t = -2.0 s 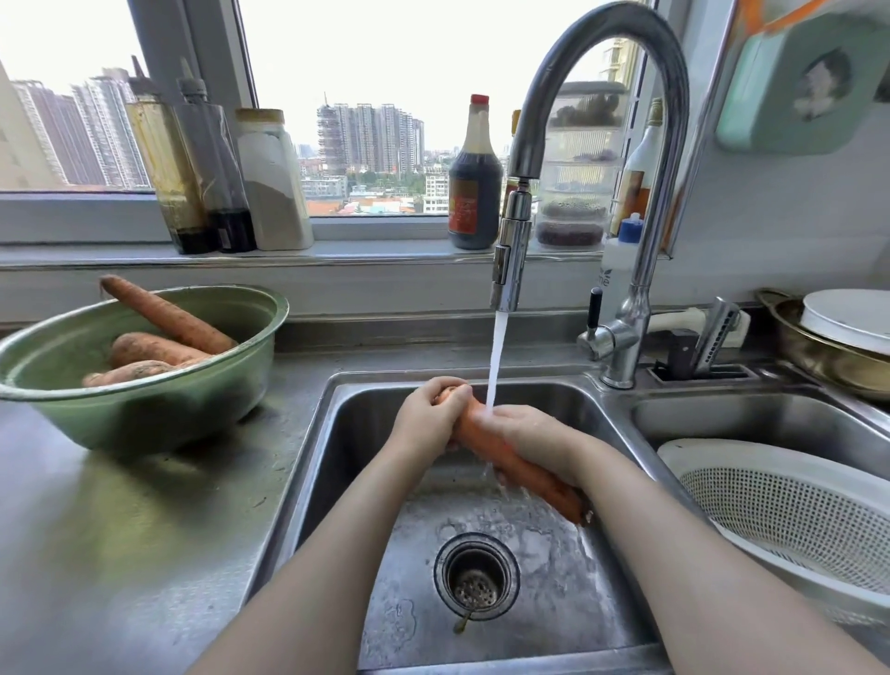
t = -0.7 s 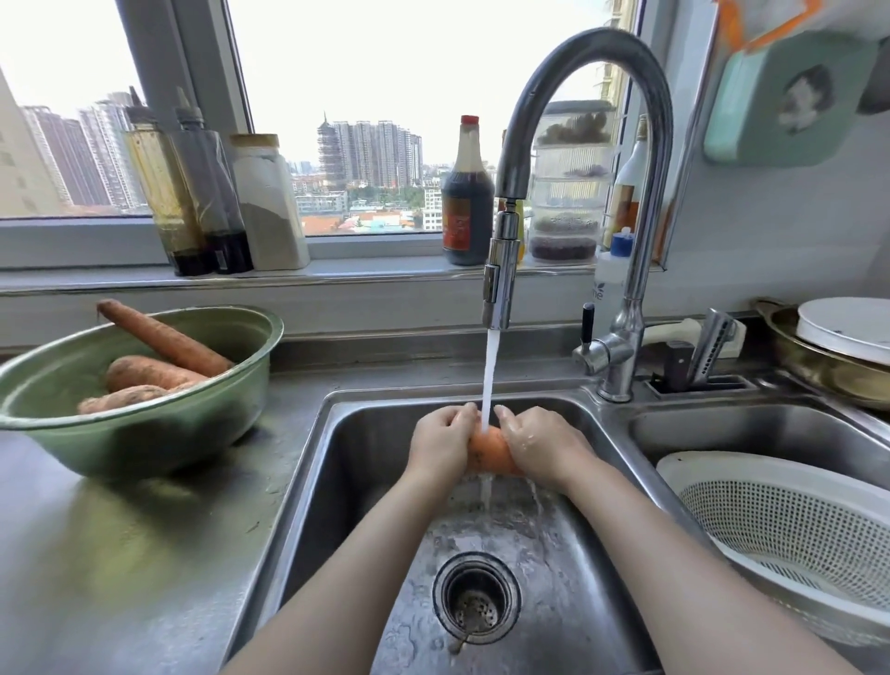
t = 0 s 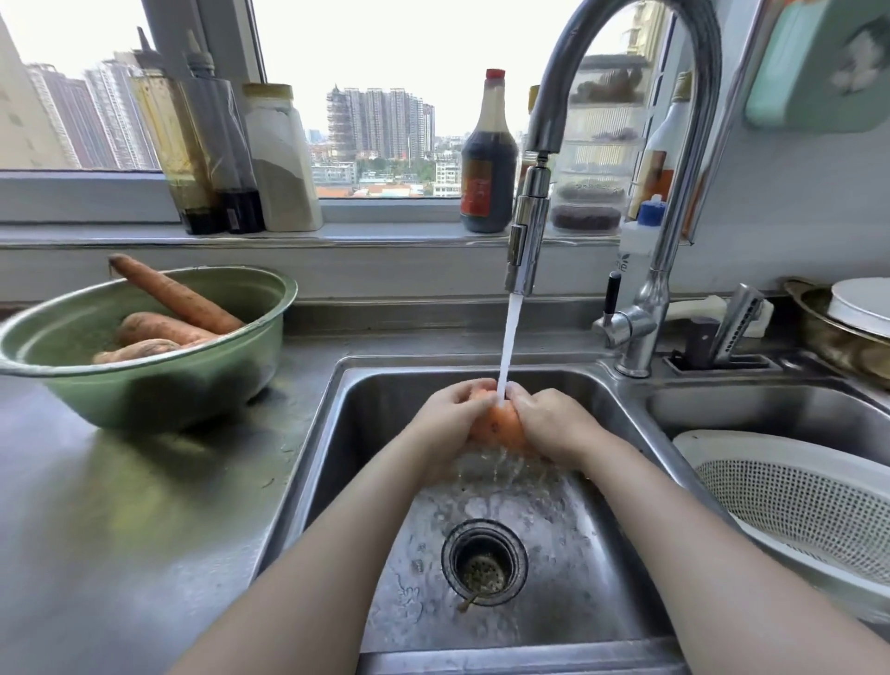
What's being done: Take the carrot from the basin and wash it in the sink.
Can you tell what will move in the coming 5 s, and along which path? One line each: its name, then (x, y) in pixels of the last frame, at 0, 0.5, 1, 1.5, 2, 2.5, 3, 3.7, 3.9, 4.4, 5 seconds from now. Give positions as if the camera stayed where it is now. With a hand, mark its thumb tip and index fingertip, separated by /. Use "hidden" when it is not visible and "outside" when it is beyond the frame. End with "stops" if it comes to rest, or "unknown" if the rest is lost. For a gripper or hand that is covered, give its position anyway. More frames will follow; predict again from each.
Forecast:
orange carrot: (515, 434) (515, 436) (531, 449) (537, 455) (534, 455) (535, 458) (532, 450) (539, 448) (538, 460) (539, 471) (534, 462)
left hand: (504, 399)/(509, 393) (477, 387)/(501, 389) (479, 386)/(493, 390) (504, 402)/(502, 388) (496, 404)/(501, 387) (502, 411)/(502, 391) (477, 392)/(488, 383) (491, 389)/(508, 378) (479, 377)/(501, 387) stops
right hand: (509, 381)/(510, 430) (500, 382)/(501, 431) (474, 397)/(477, 437) (516, 394)/(501, 433) (512, 390)/(500, 435) (509, 394)/(492, 419) (473, 399)/(472, 431) (506, 403)/(503, 404) (500, 386)/(478, 404) (489, 380)/(476, 433) (483, 374)/(469, 428)

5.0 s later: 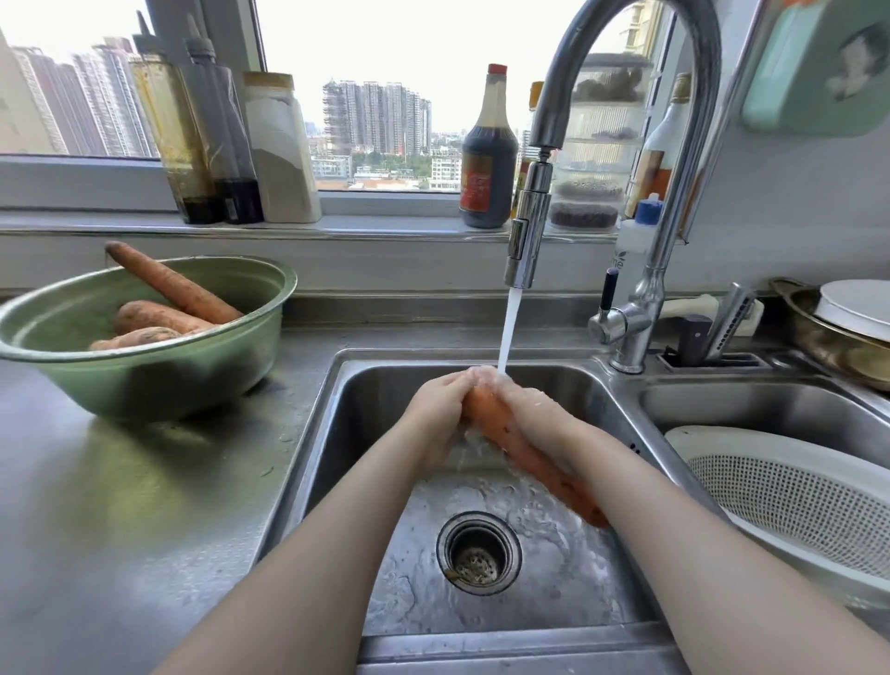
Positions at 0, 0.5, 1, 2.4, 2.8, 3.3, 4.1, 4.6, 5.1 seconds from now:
orange carrot: (530, 454) (534, 461) (534, 465) (539, 472) (541, 477) (531, 465) (504, 485) (508, 477) (503, 483)
left hand: (475, 375)/(500, 379) (483, 373)/(498, 389) (485, 374)/(500, 389) (496, 382)/(509, 390) (497, 391)/(515, 391) (501, 408)/(516, 392) (509, 449)/(492, 410) (512, 432)/(504, 414) (498, 417)/(494, 397)
right hand: (481, 366)/(466, 420) (496, 365)/(478, 426) (507, 375)/(479, 398) (516, 377)/(492, 417) (519, 377)/(494, 406) (511, 378)/(488, 392) (501, 392)/(480, 416) (502, 387)/(479, 403) (474, 397)/(466, 412)

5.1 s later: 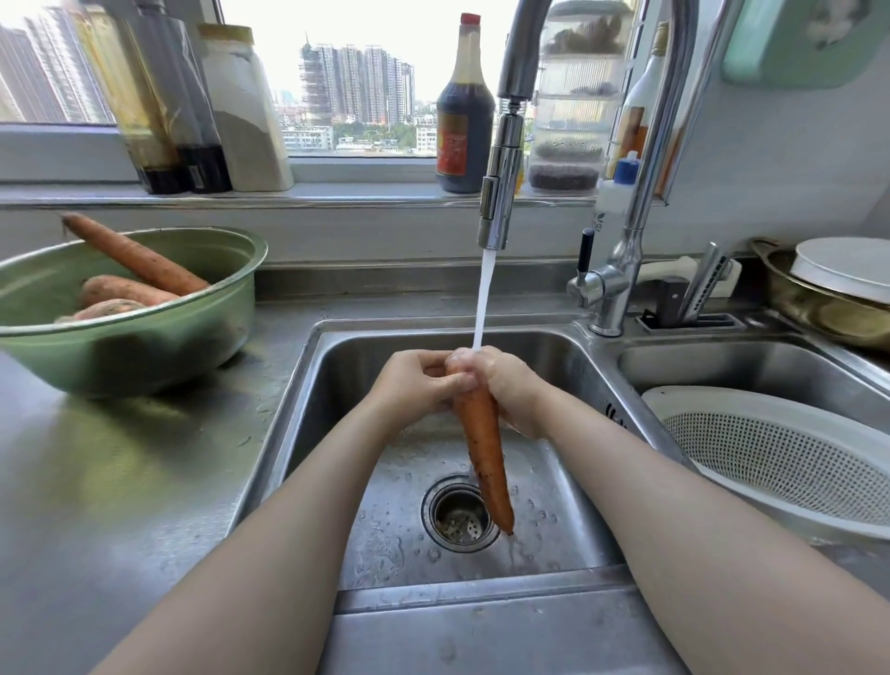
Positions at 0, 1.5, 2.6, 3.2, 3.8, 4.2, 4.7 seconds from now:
orange carrot: (483, 445) (488, 430) (480, 433) (510, 417) (509, 426) (510, 429) (503, 426)
left hand: (476, 382)/(473, 362) (482, 377)/(484, 363) (477, 351)/(472, 341) (473, 366)/(477, 347) (464, 354)/(471, 347) (471, 354)/(472, 357) (484, 367)/(482, 357)
right hand: (453, 362)/(444, 378) (468, 357)/(450, 368) (455, 426)/(440, 384) (479, 420)/(455, 382) (481, 416)/(463, 392) (483, 423)/(466, 398) (470, 435)/(455, 405)

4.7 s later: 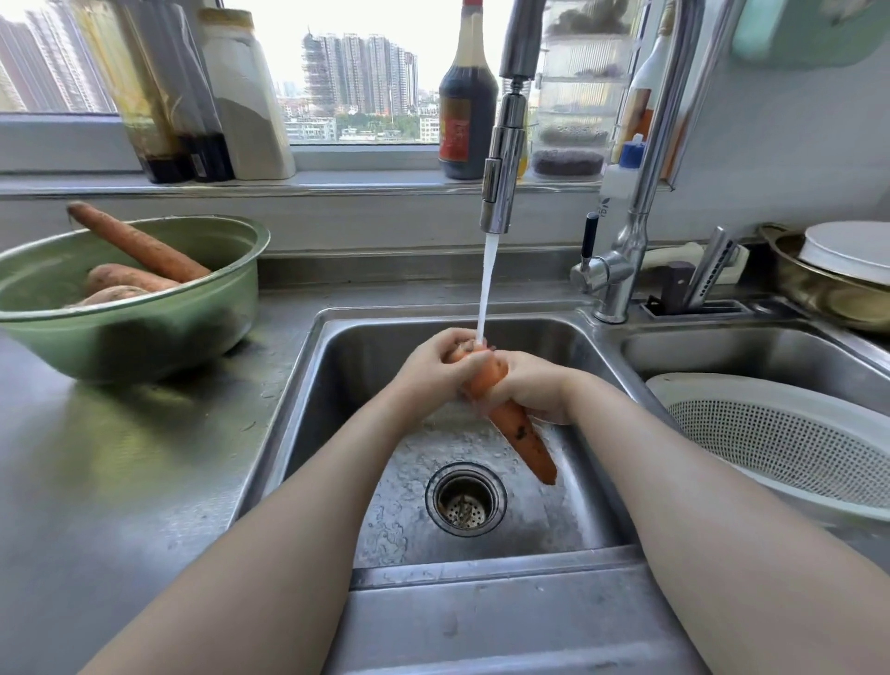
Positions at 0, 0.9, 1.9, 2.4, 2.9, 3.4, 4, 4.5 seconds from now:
orange carrot: (506, 412) (493, 383) (512, 389) (465, 365) (439, 372) (458, 390) (461, 380) (457, 394)
left hand: (487, 354)/(486, 344) (456, 330)/(463, 363) (479, 345)/(493, 343) (400, 320)/(431, 331) (373, 333)/(399, 341) (465, 411)/(448, 392) (475, 398)/(459, 387) (483, 374)/(479, 390)
right hand: (473, 421)/(458, 392) (483, 411)/(483, 396) (486, 408)/(478, 389) (438, 383)/(468, 384) (443, 398)/(448, 389) (468, 357)/(481, 402) (480, 340)/(487, 351) (479, 308)/(466, 335)

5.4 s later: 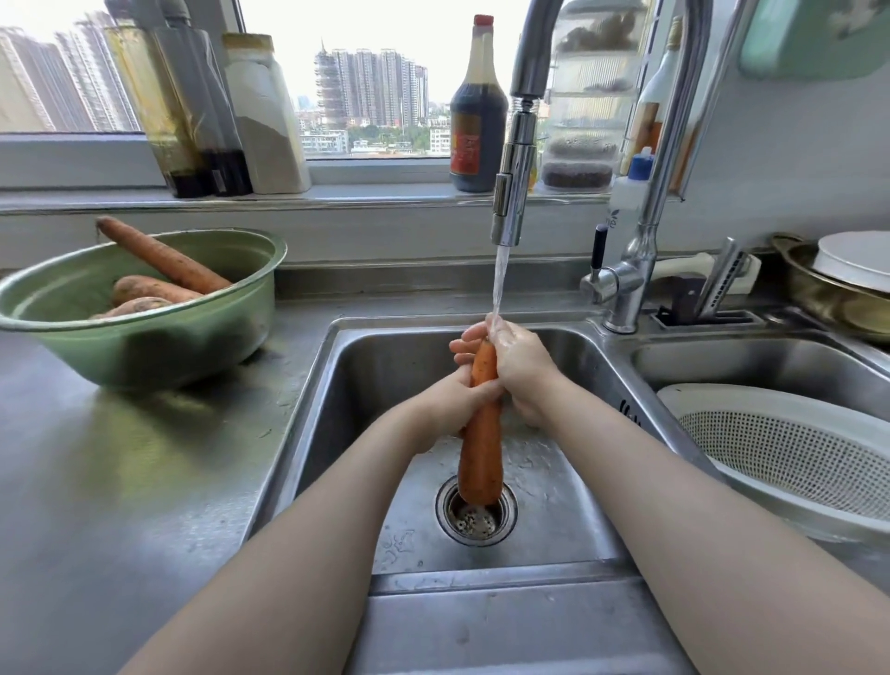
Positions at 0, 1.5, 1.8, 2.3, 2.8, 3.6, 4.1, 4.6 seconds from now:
orange carrot: (483, 419) (496, 411) (515, 426) (525, 436) (524, 433) (489, 429) (484, 431) (489, 402)
left hand: (509, 377)/(508, 377) (481, 340)/(488, 349) (475, 339)/(493, 354) (479, 340)/(502, 348) (476, 334)/(502, 352) (466, 347)/(480, 341) (502, 407)/(502, 407) (500, 429)/(489, 430)
right hand: (498, 315)/(469, 343) (483, 337)/(447, 378) (488, 342)/(471, 399) (492, 343)/(478, 394) (486, 345)/(478, 406) (464, 376)/(454, 381) (502, 329)/(472, 366) (511, 329)/(492, 347)

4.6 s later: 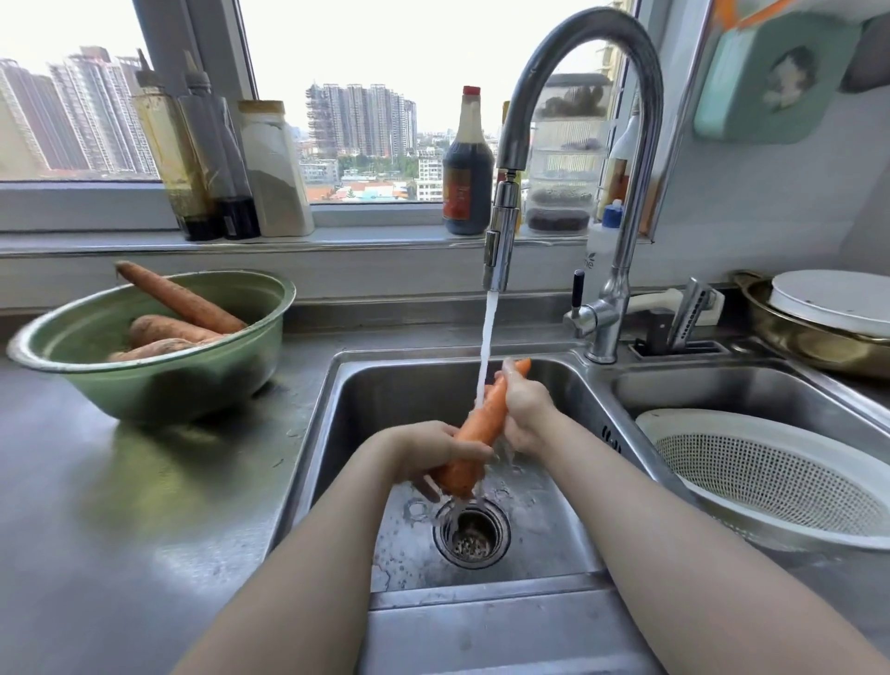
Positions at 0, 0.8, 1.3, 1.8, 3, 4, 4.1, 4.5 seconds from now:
orange carrot: (483, 430) (462, 425) (462, 410) (468, 419) (470, 409) (466, 405) (467, 409) (456, 405)
left hand: (493, 456)/(483, 456) (438, 443)/(439, 391) (441, 389)/(414, 394) (460, 396)/(465, 414) (472, 398)/(464, 416) (454, 383)/(431, 389) (452, 382)/(432, 387) (445, 375)/(414, 386)
right hand: (501, 361)/(484, 378) (464, 422)/(467, 441) (465, 397)/(471, 432) (468, 395)/(476, 443) (484, 383)/(484, 431) (483, 381)/(482, 419) (477, 397)/(473, 425) (460, 400)/(466, 413)

